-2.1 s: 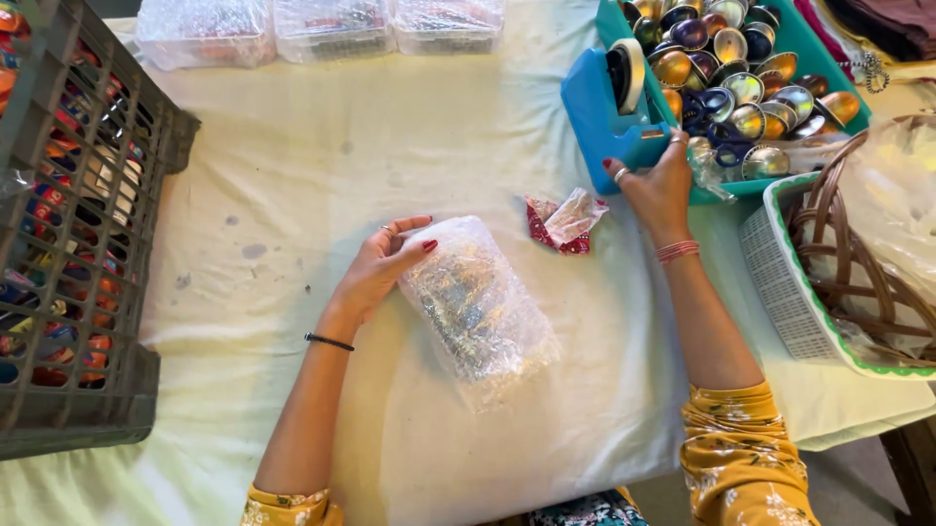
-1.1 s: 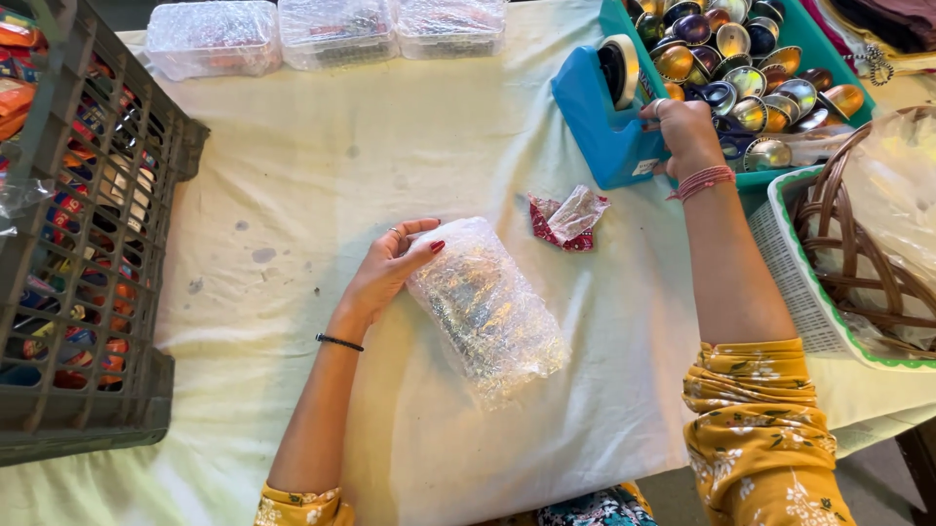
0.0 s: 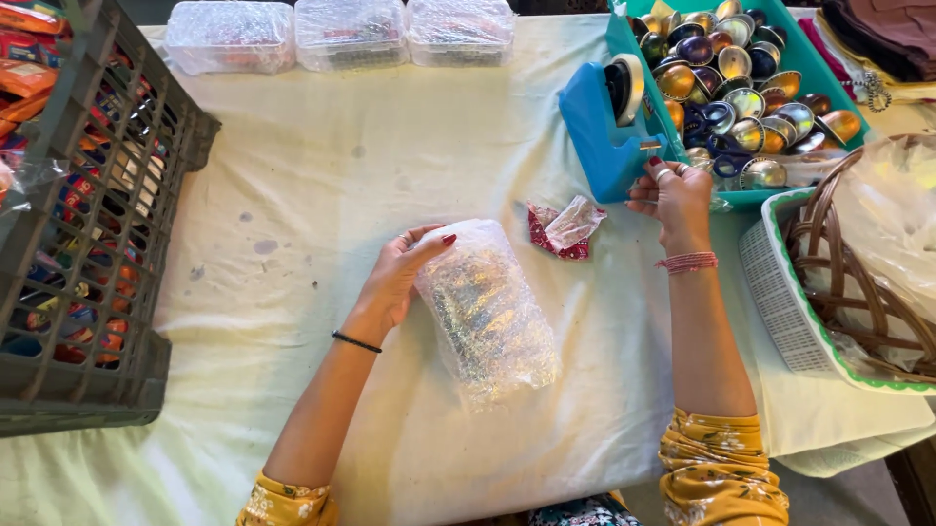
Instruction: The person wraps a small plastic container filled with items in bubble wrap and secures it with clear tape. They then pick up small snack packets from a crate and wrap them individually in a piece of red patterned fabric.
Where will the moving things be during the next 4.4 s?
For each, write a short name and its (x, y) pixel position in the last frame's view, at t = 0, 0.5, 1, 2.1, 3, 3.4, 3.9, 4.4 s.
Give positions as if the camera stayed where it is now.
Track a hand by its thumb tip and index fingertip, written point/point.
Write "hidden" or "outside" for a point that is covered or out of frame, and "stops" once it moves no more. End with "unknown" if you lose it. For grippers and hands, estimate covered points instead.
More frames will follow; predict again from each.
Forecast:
bubble-wrapped plastic container: (486, 311) (488, 312) (504, 298) (505, 304) (516, 310) (516, 306) stops
strip of clear tape: (652, 156) (633, 181) (508, 224) (480, 237) (489, 247) (515, 220) (491, 236) (504, 226)
left hand: (447, 239)/(444, 229) (450, 236)/(443, 231) (462, 235)/(437, 224) (455, 243)/(470, 239) (480, 254)/(476, 252) (476, 248)/(473, 245) (476, 248)/(477, 242) (480, 248)/(472, 213)
right hand: (653, 160)/(648, 167) (633, 178)/(631, 180) (520, 230)/(514, 233) (500, 247)/(487, 240) (498, 257)/(498, 243) (539, 226)/(523, 211) (499, 246)/(499, 223) (531, 225)/(528, 199)

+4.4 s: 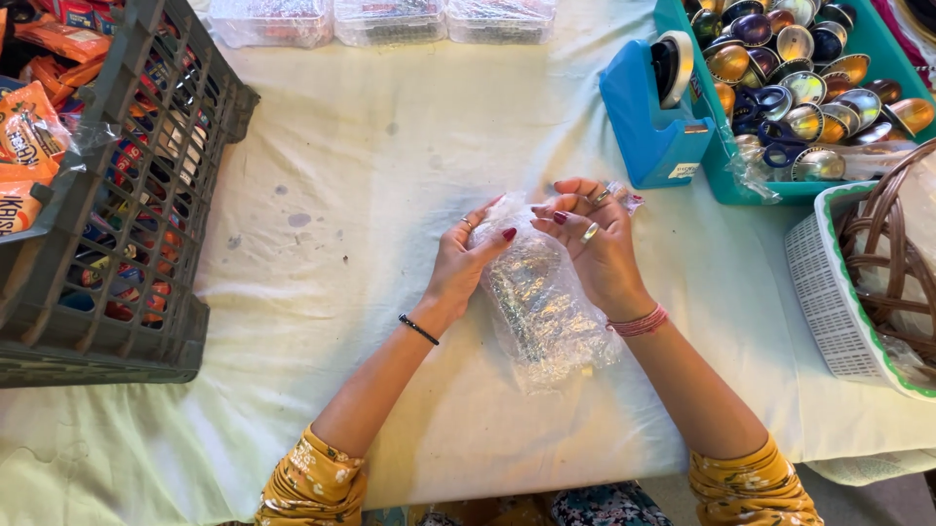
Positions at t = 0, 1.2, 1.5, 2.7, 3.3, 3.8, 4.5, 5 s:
bubble-wrapped plastic container: (541, 292) (545, 300) (555, 304) (565, 307) (523, 252) (525, 309) (510, 272) (516, 260)
left hand: (513, 235)/(506, 199) (514, 236)/(508, 207) (520, 246)/(501, 194) (534, 256)/(536, 216) (468, 213)/(450, 178) (488, 256)/(509, 271) (486, 213)/(495, 211) (493, 225)/(495, 220)
right hand: (567, 213)/(566, 186) (552, 222)/(562, 195) (549, 234)/(562, 213) (550, 229)/(582, 219) (555, 259)/(549, 218) (552, 273)/(534, 205) (558, 208)/(534, 206) (574, 238)/(553, 205)

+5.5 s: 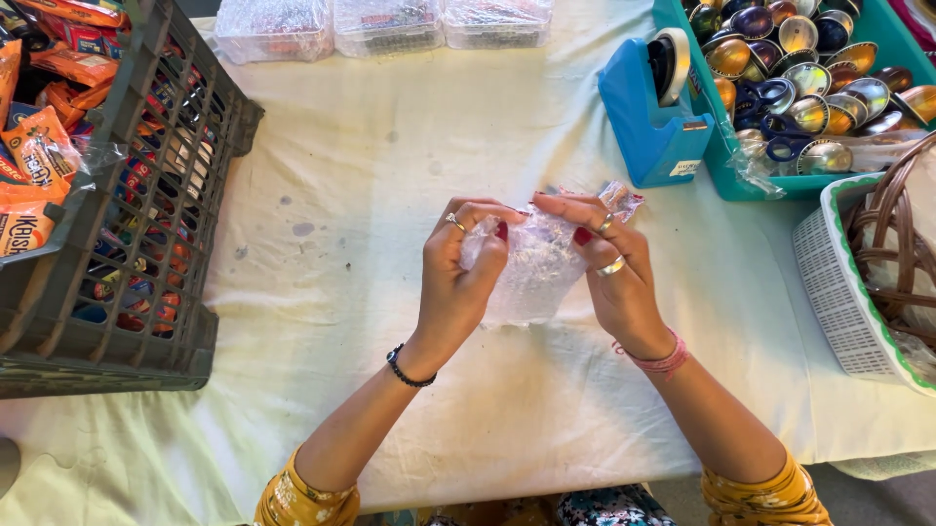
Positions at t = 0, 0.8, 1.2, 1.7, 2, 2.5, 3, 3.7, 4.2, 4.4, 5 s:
bubble-wrapped plastic container: (526, 263) (524, 259) (528, 259) (546, 259) (531, 262) (521, 257) (521, 242) (521, 246) (530, 247) (529, 247) (522, 251)
left hand: (494, 243)/(518, 223) (508, 238)/(513, 223) (524, 245)/(522, 228) (539, 258)/(544, 219) (521, 242)/(530, 221) (520, 241)/(497, 195) (551, 262)/(546, 233) (540, 246)/(523, 222) (550, 268)/(543, 238) (550, 268)/(543, 236) (548, 271)/(521, 213)
right hand: (594, 235)/(552, 204) (562, 237)/(555, 218) (568, 233)/(563, 225) (586, 219)/(591, 208) (566, 237)/(565, 228) (568, 231)/(574, 222) (573, 228)/(575, 216) (575, 233)/(571, 210) (597, 228)/(570, 229) (595, 229)/(584, 193) (558, 244)/(569, 233)

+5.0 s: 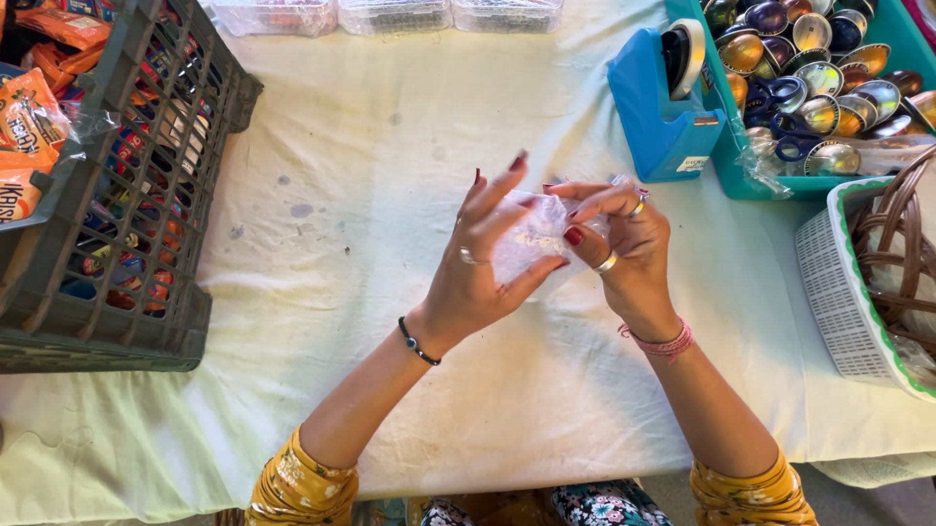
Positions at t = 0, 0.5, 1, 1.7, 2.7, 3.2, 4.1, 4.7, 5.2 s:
left hand: (558, 263)/(535, 202) (510, 225)/(503, 208) (499, 212)/(520, 209) (507, 208)/(520, 198) (506, 228)/(547, 181) (543, 256)/(563, 207) (533, 241)/(544, 191) (540, 238)/(563, 193) (548, 249)/(574, 204)
right hand: (570, 235)/(581, 225) (572, 226)/(560, 216) (585, 233)/(551, 229) (590, 230)/(555, 212) (576, 222)/(580, 196) (580, 227)/(615, 200) (574, 246)/(580, 212) (722, 112)/(713, 103) (711, 101)/(702, 101)

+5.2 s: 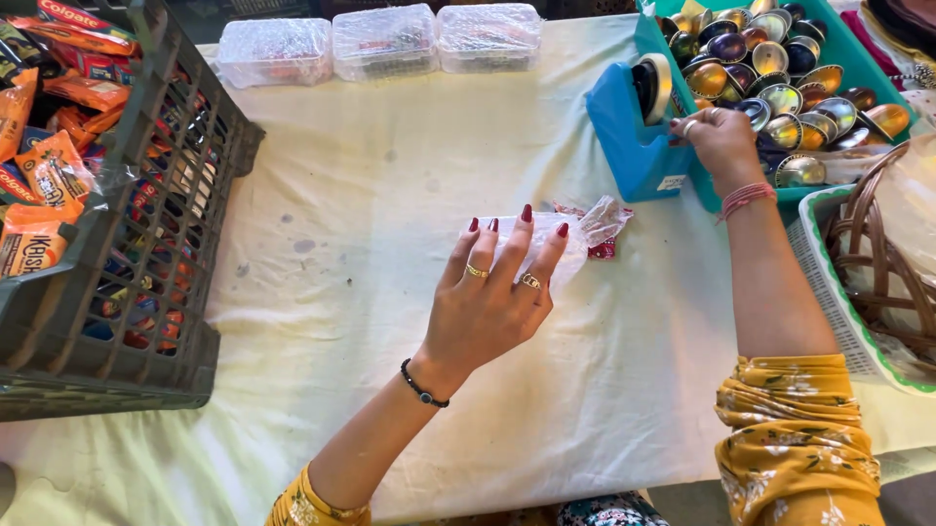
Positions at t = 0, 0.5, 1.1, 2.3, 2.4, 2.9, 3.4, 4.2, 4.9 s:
bubble-wrapped plastic container: (524, 253) (521, 253) (510, 265) (511, 275) (514, 276) (513, 279) (517, 278) stops
strip of clear tape: hidden (691, 143) (687, 178) (537, 232) (531, 235) (517, 248) (530, 246) (564, 214) (548, 236)
left hand: (538, 270)/(559, 227) (536, 273)/(554, 224) (539, 279)/(554, 233) (555, 285)/(571, 243) (560, 294)/(576, 249) (556, 288)/(581, 249) (555, 280)/(580, 246) (557, 286)/(582, 264) (554, 289)/(588, 269)
right hand: (683, 123)/(674, 124) (700, 148)/(694, 159) (684, 180)/(686, 196) (550, 232)/(564, 246) (540, 240)/(551, 257) (525, 253)/(550, 262) (536, 247)/(565, 250) (583, 204)/(558, 191) (556, 249)/(552, 232)

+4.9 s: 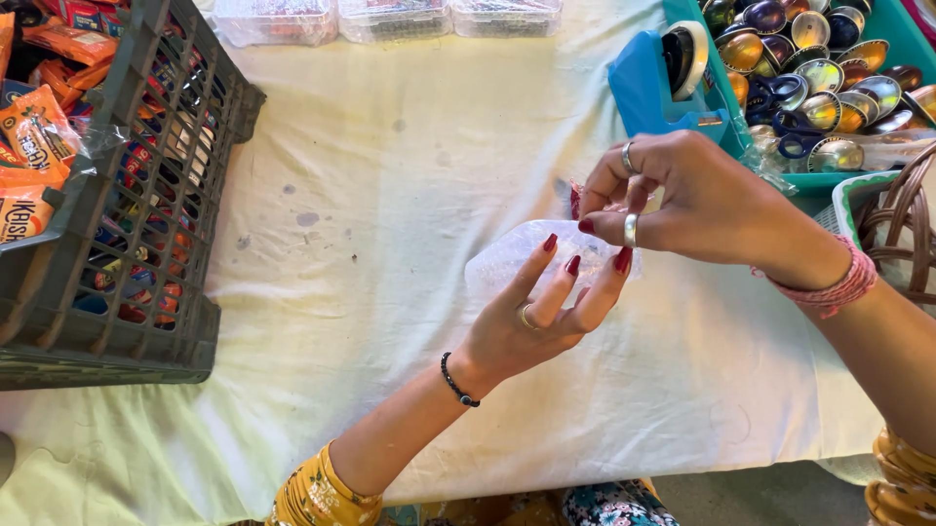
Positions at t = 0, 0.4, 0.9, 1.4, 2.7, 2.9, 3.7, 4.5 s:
bubble-wrapped plastic container: (547, 263) (545, 257) (550, 254) (552, 250) (552, 230) (546, 232) (507, 228) (533, 222)
strip of clear tape: (582, 216) (589, 215) (608, 220) (597, 220) hidden hidden hidden hidden
left hand: (582, 274)/(622, 254) (571, 260)/(613, 250) (572, 255)/(612, 255) (585, 279)/(602, 266) (550, 275)/(551, 249) (538, 248)/(501, 182) (473, 210)/(444, 187) (459, 185)/(480, 186)
right hand: (591, 231)/(586, 212) (597, 225)/(591, 211) (612, 231)/(633, 213) (606, 236)/(614, 224) (560, 270)/(571, 212) (593, 223)/(595, 182) (533, 293)/(571, 189) (612, 222)/(608, 184)

